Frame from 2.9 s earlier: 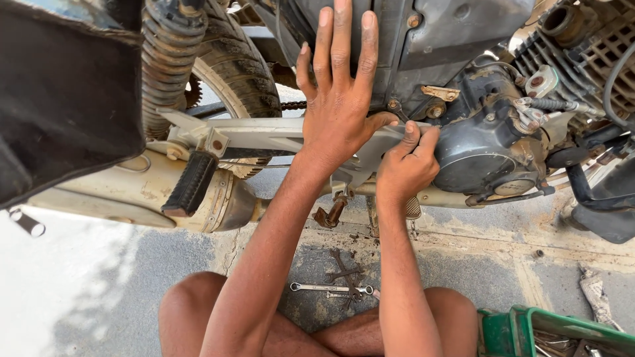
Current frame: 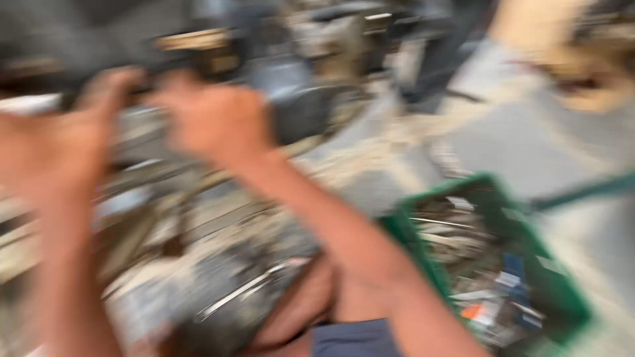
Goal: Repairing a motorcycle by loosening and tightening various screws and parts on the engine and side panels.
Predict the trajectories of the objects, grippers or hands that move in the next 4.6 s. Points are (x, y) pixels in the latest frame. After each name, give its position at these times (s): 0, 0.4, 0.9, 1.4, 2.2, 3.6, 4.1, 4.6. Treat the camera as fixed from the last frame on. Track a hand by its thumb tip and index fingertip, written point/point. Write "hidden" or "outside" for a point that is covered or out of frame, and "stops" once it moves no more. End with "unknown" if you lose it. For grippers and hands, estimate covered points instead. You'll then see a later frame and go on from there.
small dark wrench: hidden (171, 96) (180, 95) (174, 97) hidden (182, 106) (184, 105) (189, 106)
left hand: (155, 132)/outside (131, 83)/outside (154, 96)/outside (150, 95)/outside (161, 96)/outside unknown
right hand: (171, 111)/(157, 101) (175, 106)/(194, 107) (176, 105)/(203, 105) (166, 101)/(199, 112) (182, 97)/(207, 104) (195, 139)/(205, 106) (193, 144)/(211, 107) (189, 155)/(221, 111)

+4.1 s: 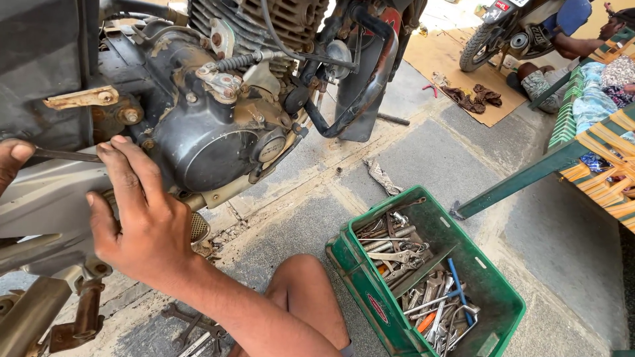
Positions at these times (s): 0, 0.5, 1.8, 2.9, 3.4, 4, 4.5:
small dark wrench: (75, 156) (82, 156) (80, 144) (76, 149) (83, 149) (72, 146) (70, 142)
right hand: (96, 198)/(111, 153) (92, 210)/(125, 156) (93, 198)/(122, 145) (89, 194)/(118, 149) (83, 194)/(108, 151) (64, 206)/(121, 155) (87, 209)/(130, 164)

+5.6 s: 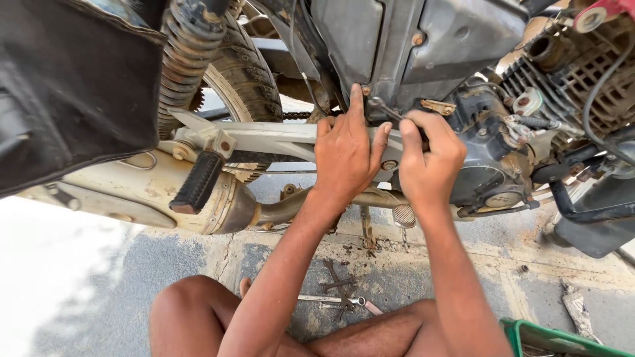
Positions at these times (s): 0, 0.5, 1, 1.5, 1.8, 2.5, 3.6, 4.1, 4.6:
small dark wrench: (395, 115) (390, 91) (385, 106) (367, 116) (373, 114) (389, 109) hidden hidden (388, 130)
left hand: (389, 128)/(353, 87) (374, 130)/(353, 90) (370, 133)/(349, 90) (361, 123)/(355, 85) (358, 97)/(354, 104) (364, 104)/(358, 104) (362, 99)/(350, 104) (392, 105)/(385, 115) (375, 106)/(361, 103)
right hand: (412, 120)/(413, 118) (404, 89)/(411, 87) (389, 113)/(399, 117) (367, 126)/(368, 143) (346, 130)/(328, 146) (397, 112)/(398, 112) (384, 116)/(394, 131) (358, 138)/(348, 163) (392, 144)/(390, 139)

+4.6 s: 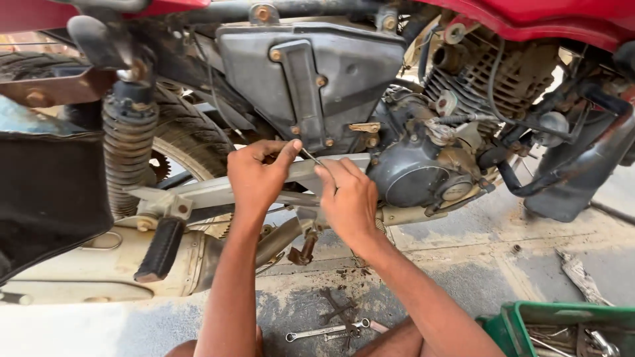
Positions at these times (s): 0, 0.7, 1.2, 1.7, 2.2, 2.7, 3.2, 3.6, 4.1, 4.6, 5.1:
small dark wrench: (314, 159) (315, 136) (317, 129) (310, 153) (306, 152) (313, 141) (316, 141) (300, 153) (315, 146) (312, 128) (303, 143)
left hand: (296, 142)/(286, 141) (294, 151)/(287, 141) (296, 143)/(281, 145) (285, 136)/(280, 147) (279, 136)/(278, 147) (287, 144)/(280, 145) (289, 140)/(281, 145) (280, 137)/(278, 152) (289, 142)/(280, 146) (293, 145)/(282, 146) (284, 142)/(280, 144)
right hand: (320, 170)/(319, 166) (325, 136)/(325, 130) (317, 125)/(348, 111) (310, 157)/(325, 167) (300, 164)/(297, 185) (316, 144)/(327, 144) (320, 143)/(337, 152) (294, 164)/(293, 194) (319, 157)/(323, 156) (317, 129)/(336, 126) (305, 150)/(313, 158)

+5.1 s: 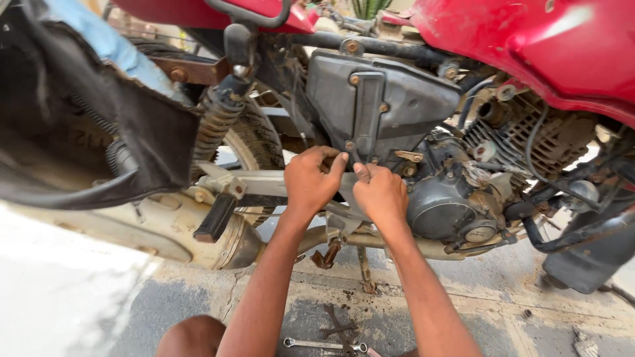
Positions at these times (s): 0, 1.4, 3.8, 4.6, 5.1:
small dark wrench: (356, 158) (368, 141) hidden hidden hidden
left hand: (345, 152)/(339, 154) (343, 164)/(343, 152) (347, 158)/(357, 145) (349, 165)/(341, 157) (357, 147)/(347, 148)
right hand: (358, 164)/(362, 173) (372, 143)/(390, 139) unknown

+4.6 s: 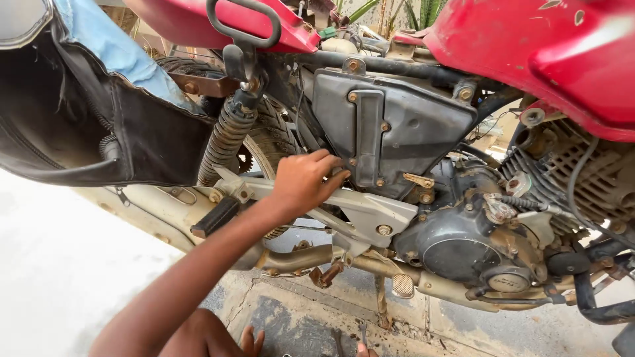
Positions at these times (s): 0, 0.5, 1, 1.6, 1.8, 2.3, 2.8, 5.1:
small dark wrench: hidden hidden (359, 337) (360, 339) (359, 337) (358, 344) (354, 340) (362, 172)
left hand: (347, 177)/(340, 168) (357, 159)/(348, 160) (340, 168)/(343, 163) (350, 177)/(347, 170) (345, 175)/(339, 166) (352, 176)/(337, 170) (348, 163)/(340, 167) unknown

